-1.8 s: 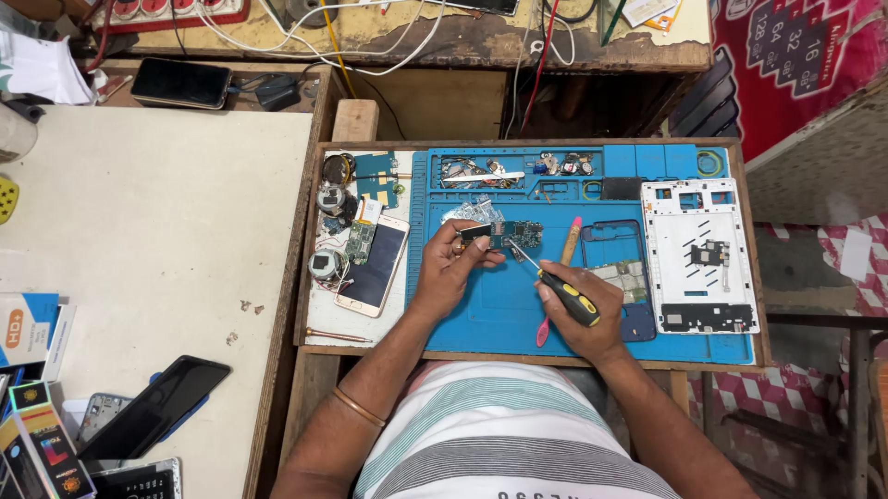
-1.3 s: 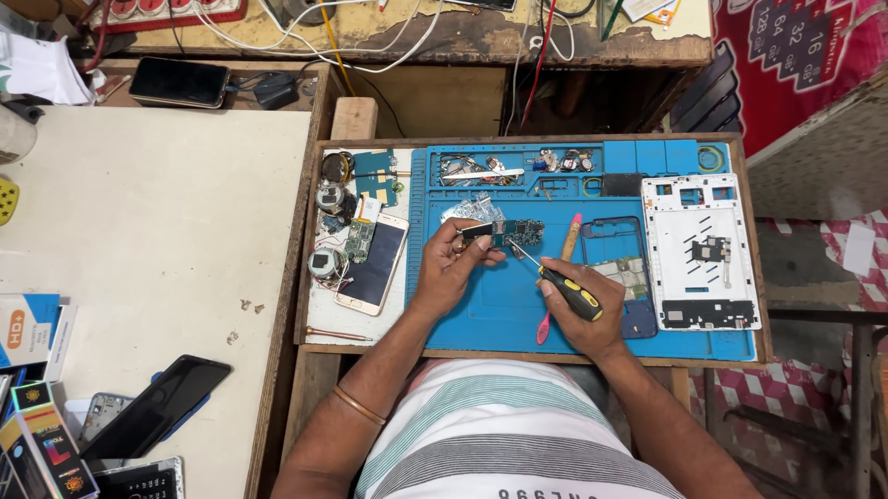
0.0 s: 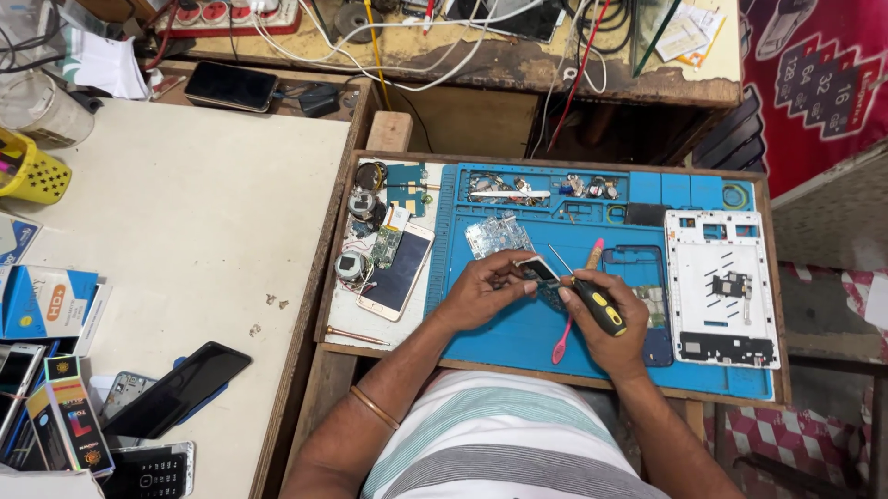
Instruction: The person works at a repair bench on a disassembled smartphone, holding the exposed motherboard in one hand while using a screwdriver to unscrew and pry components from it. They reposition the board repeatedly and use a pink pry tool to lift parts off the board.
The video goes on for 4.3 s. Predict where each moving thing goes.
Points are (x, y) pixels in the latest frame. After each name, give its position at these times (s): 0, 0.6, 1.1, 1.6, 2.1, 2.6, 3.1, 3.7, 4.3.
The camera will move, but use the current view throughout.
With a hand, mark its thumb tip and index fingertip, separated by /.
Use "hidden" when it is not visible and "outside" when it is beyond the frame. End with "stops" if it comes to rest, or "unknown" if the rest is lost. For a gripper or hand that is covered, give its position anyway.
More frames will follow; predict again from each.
green circuit board with small black screen: (547, 284) (547, 293) (543, 296) (544, 300) (545, 300) (545, 298) (535, 274) stops
black and yellow screwdriver: (590, 294) (595, 298) (587, 303) (584, 307) (584, 305) (582, 303) (595, 304) (601, 297) (579, 312)
left hand: (530, 288)/(538, 255) (530, 290)/(542, 259) (535, 292)/(543, 263) (533, 291)/(544, 264) (533, 291)/(541, 265) (535, 291)/(535, 281) (517, 264)/(517, 252) stops
right hand: (565, 296)/(576, 274) (568, 294)/(580, 280) (562, 298)/(572, 287) (554, 307)/(565, 292) (557, 305)/(566, 291) (555, 304)/(564, 288) (569, 294)/(582, 282) (575, 293)/(589, 279) (553, 306)/(560, 290)

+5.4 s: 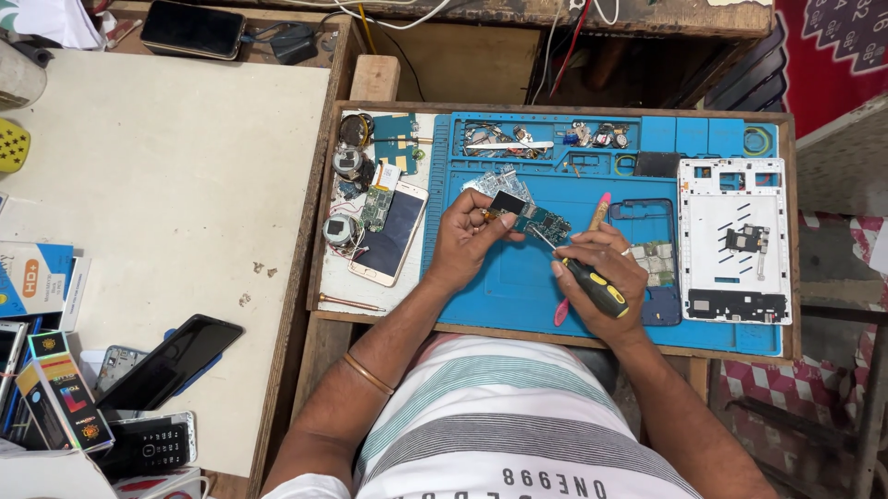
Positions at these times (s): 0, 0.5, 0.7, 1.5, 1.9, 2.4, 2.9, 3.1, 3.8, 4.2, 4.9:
green circuit board with small black screen: (530, 216) (527, 212) (526, 213) (517, 208) (517, 203) (512, 198) (511, 195) (516, 198) (514, 196) (532, 218) (547, 232)
black and yellow screwdriver: (581, 273) (595, 271) (598, 267) (595, 268) (589, 273) (583, 268) (607, 243) (600, 248) (587, 251) (620, 231) (607, 235)
left hand: (508, 217)/(501, 212) (506, 211)/(498, 207) (506, 212)/(498, 208) (499, 204)/(493, 197) (498, 206)/(483, 163) (494, 204)/(484, 176) (496, 204)/(481, 179) (501, 208)/(496, 175) (499, 206)/(496, 184) (515, 222)/(520, 200) (532, 253)/(535, 215)
right hand: (555, 268)/(560, 254) (569, 262)/(575, 252) (571, 257)/(577, 245) (569, 257)/(586, 245) (561, 265)/(579, 251) (562, 266)/(577, 249) (587, 250)/(606, 226) (580, 254)/(596, 227) (572, 257)/(581, 232) (592, 244)/(613, 213) (581, 247)/(596, 220)

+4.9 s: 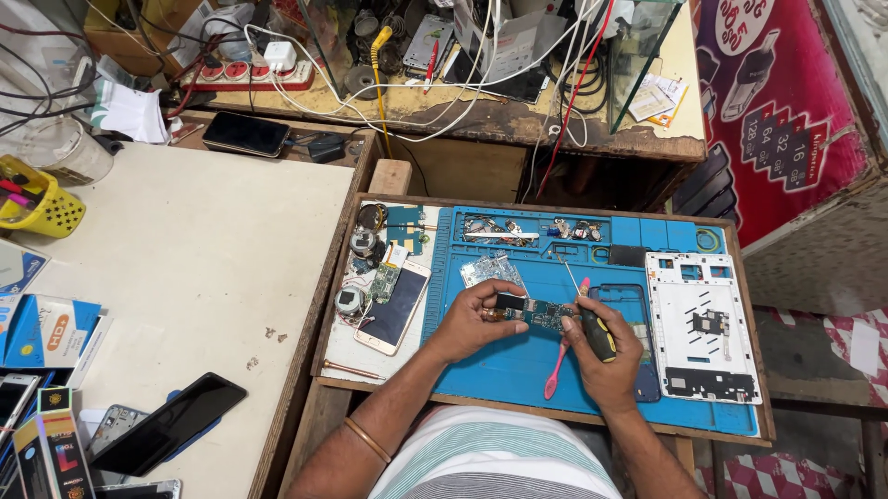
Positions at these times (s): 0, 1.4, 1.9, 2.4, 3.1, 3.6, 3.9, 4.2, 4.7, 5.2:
green circuit board with small black screen: (536, 310) (535, 325) (532, 323) (534, 314) (525, 300) (522, 294) (519, 291) (523, 293) (524, 296) (514, 286)
black and yellow screwdriver: (588, 315) (587, 320) (589, 321) (592, 314) (580, 340) (569, 340) (571, 338) (568, 340) (562, 343) (583, 329)
left hand: (523, 329)/(524, 295) (527, 344)/(532, 314) (526, 343)/(532, 311) (526, 333)/(529, 300) (521, 322)/(520, 287) (519, 314)/(516, 279) (517, 312)/(514, 277) (520, 314)/(516, 279) (519, 318)/(518, 282) (512, 307)/(506, 272)
right hand: (566, 325)/(578, 301) (566, 326)/(577, 303) (567, 327)/(579, 304) (571, 320)/(583, 295) (570, 344)/(576, 322) (560, 342)/(563, 322) (561, 338)/(564, 320) (561, 341)/(561, 322) (552, 344)/(553, 328) (574, 333)/(580, 314)

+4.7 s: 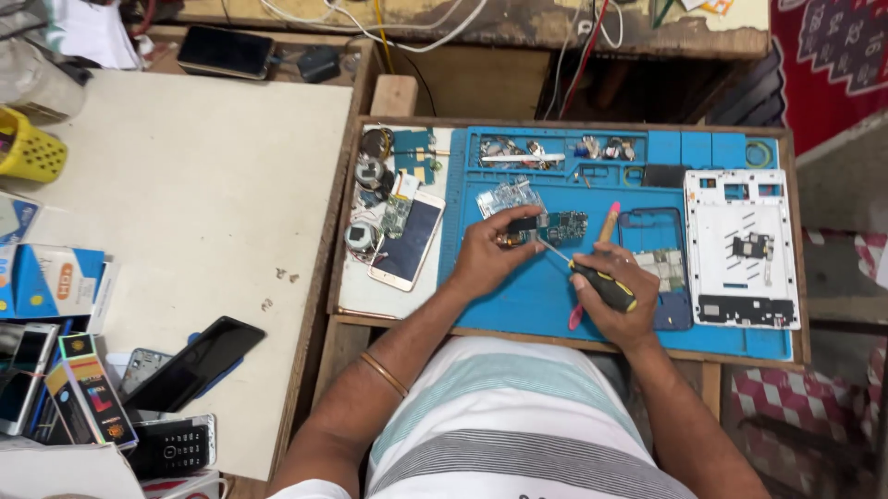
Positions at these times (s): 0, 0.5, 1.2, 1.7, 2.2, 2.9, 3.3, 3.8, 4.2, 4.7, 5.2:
green circuit board with small black screen: (547, 226) (536, 215) (533, 219) (547, 241) (542, 252) (550, 264) (555, 261) (558, 267) (561, 271) (562, 273) (549, 250)
black and yellow screwdriver: (588, 274) (611, 259) (610, 270) (613, 256) (607, 259) (592, 275) (597, 268) (599, 267) (599, 268) (602, 269) (609, 262)
left hand: (541, 249)/(540, 211) (533, 238)/(527, 200) (529, 240)/(524, 204) (536, 249)/(534, 201) (534, 250)/(532, 227) (536, 259)/(546, 233) (541, 261)/(552, 245) (546, 260)/(555, 250) (548, 263)/(554, 259) (548, 265)/(554, 260) (535, 240)/(536, 242)
right hand: (577, 275)/(579, 259) (601, 264)/(608, 243) (600, 268)/(603, 251) (596, 261)/(607, 241) (587, 261)/(598, 245) (564, 274)/(574, 256) (574, 269)/(584, 251) (577, 272)/(587, 256) (578, 272)/(588, 256) (576, 271)/(588, 256) (587, 266)/(600, 251)

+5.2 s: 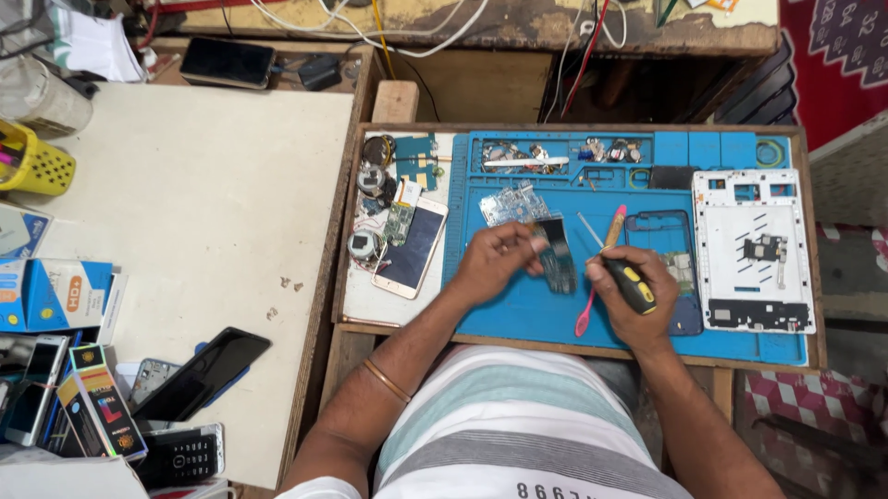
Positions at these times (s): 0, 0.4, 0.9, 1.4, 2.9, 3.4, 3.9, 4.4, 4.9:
green circuit board with small black screen: (555, 254) (544, 233) (547, 236) (546, 234) (537, 221) (535, 219) (532, 214) (553, 240) (561, 240)
black and yellow screwdriver: (616, 266) (600, 280) (599, 278) (590, 284) (619, 281) (623, 277) (620, 284) (608, 269) (629, 265)
left hand: (540, 245)/(541, 246) (526, 228)/(529, 232) (530, 231)/(531, 235) (526, 228)/(528, 233) (517, 218)/(516, 225) (517, 217)/(517, 222) (513, 213)/(513, 218) (531, 239)/(538, 235) (542, 250)/(538, 219)
right hand: (594, 270)/(607, 255) (585, 282)/(592, 260) (582, 280)/(588, 257) (573, 284)/(578, 266) (599, 275)/(602, 261) (605, 269)/(619, 252) (596, 277)/(607, 262) (583, 273)/(591, 253) (601, 260)/(612, 247)

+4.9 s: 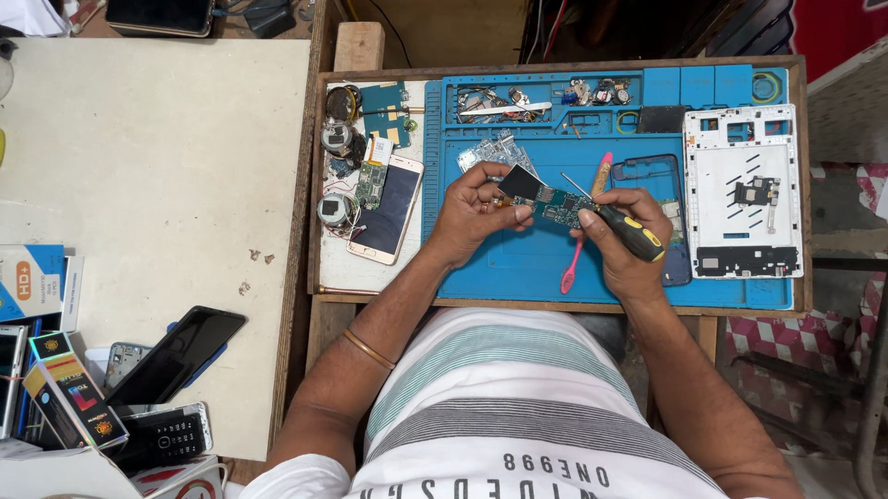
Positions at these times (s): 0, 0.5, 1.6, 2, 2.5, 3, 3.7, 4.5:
black and yellow screwdriver: (615, 219) (626, 220) (627, 222) (627, 222) (624, 225) (630, 217) (600, 227) (596, 228)
left hand: (524, 208)/(519, 174) (535, 234)/(539, 187) (529, 223)/(535, 180) (526, 214)/(533, 178) (520, 206)/(530, 174) (516, 202)/(527, 174) (522, 218)/(532, 181) (519, 204)/(530, 172)
right hand: (585, 215)/(597, 201) (596, 209)/(610, 200) (596, 205)/(611, 201) (596, 205)/(612, 201) (591, 207)/(608, 202) (593, 210)/(621, 193) (557, 234)/(583, 206) (553, 232)/(583, 205)

